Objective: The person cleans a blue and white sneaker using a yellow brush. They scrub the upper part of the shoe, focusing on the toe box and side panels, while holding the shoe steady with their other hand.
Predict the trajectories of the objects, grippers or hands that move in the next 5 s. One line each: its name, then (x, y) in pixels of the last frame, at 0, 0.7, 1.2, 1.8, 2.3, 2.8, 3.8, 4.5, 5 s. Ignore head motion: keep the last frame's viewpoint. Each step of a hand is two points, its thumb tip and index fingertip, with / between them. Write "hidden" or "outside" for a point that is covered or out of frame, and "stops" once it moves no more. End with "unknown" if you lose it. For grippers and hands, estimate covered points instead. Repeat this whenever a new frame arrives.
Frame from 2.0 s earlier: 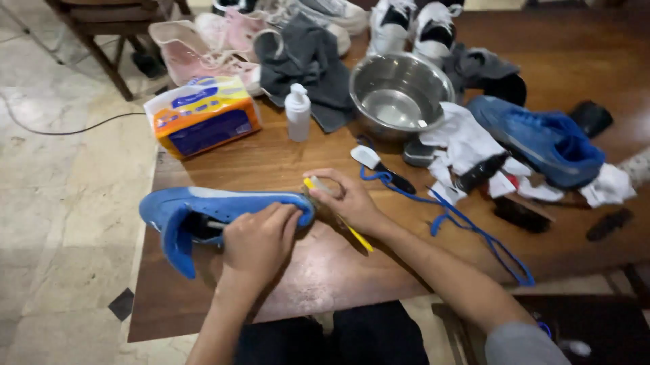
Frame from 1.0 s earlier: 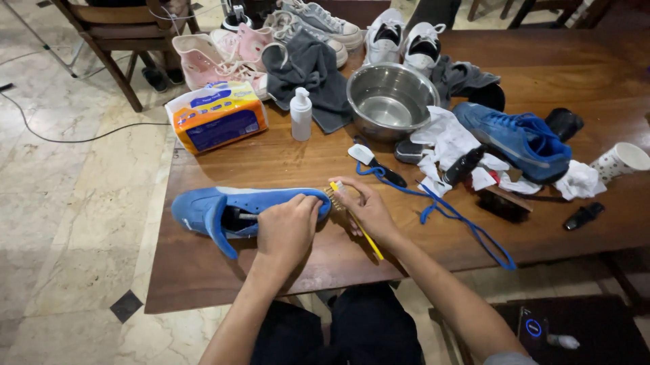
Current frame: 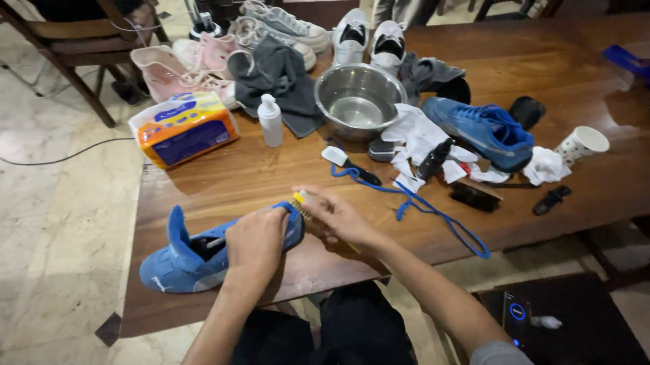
blue and white sneaker: (217, 251) (198, 232) (197, 235) (195, 235) (197, 235) (196, 236) (198, 234) stops
yellow brush: (321, 217) (306, 211) (299, 214) (304, 219) (301, 222) (303, 213) (289, 200) (289, 205) (289, 206)
left hand: (286, 216)/(283, 220) (269, 212)/(271, 215) (268, 216)/(268, 215) stops
right hand: (302, 205)/(294, 189) (290, 205)/(285, 193) (282, 202)/(275, 190) (287, 206)/(280, 191) (285, 206)/(278, 185) (291, 199)/(282, 181) (278, 188)/(267, 173) (275, 199)/(266, 187) (278, 195)/(265, 180)

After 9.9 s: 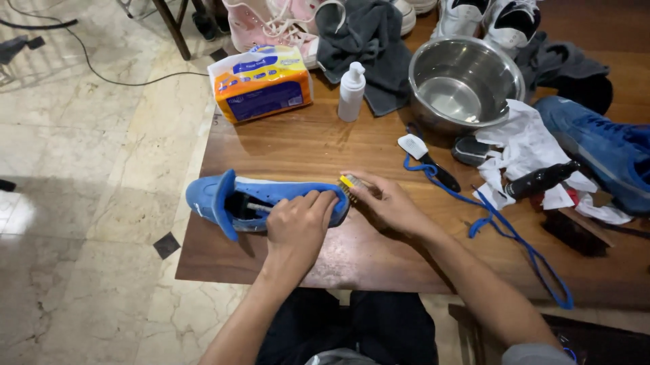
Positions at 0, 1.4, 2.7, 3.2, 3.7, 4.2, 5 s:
right hand: (346, 187)/(338, 168) (350, 190)/(341, 173) (354, 185)/(342, 162) (359, 181)/(350, 159) (352, 188)/(343, 169) (352, 187)/(343, 168) (357, 187)/(349, 169)

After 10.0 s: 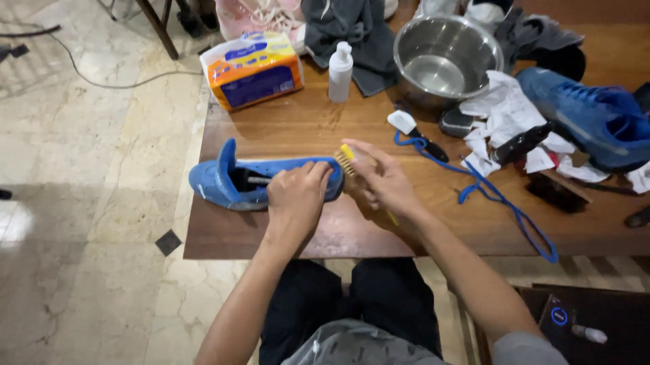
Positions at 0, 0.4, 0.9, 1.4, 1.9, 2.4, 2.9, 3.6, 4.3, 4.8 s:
yellow brush: (366, 180) (368, 193) (358, 190) (361, 162) (356, 173) (352, 169) (361, 165) (356, 176) (359, 165) (357, 174)
right hand: (352, 161)/(346, 141) (352, 170)/(349, 153) (346, 171)/(348, 144) (350, 153)/(346, 132) (335, 168)/(327, 153) (338, 158)/(331, 140) (351, 154)/(342, 132) (334, 169)/(326, 152) (348, 154)/(342, 135) (344, 165)/(336, 146)

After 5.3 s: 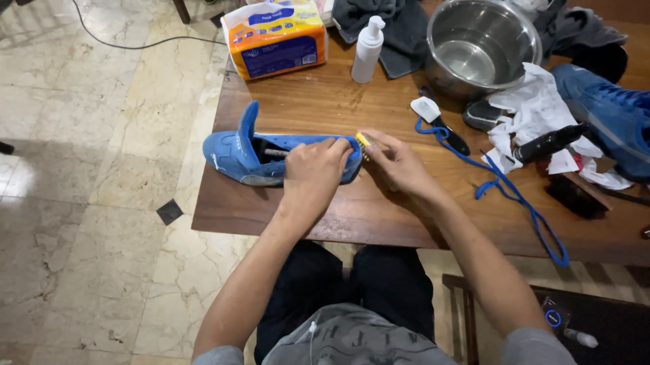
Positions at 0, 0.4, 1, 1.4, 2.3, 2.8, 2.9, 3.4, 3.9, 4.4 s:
yellow brush: (374, 157) (380, 155) (380, 156) (380, 160) (376, 155) (379, 154) (375, 156) (378, 138) (353, 135) (363, 143)
left hand: (350, 150)/(345, 151) (349, 151)/(344, 153) (350, 151)/(344, 153) (350, 151)/(344, 152) (350, 150)/(343, 151) (350, 151)/(343, 153) (351, 150)/(344, 153) (349, 150)/(343, 153) (335, 148)/(338, 150) (339, 151)/(339, 153)
right hand: (364, 147)/(356, 127) (370, 143)/(365, 123) (366, 141)/(359, 123) (368, 140)/(361, 119) (353, 148)/(347, 127) (372, 137)/(365, 121) (364, 145)/(358, 127) (369, 143)/(379, 102) (341, 147)/(352, 102) (344, 163)/(357, 109)

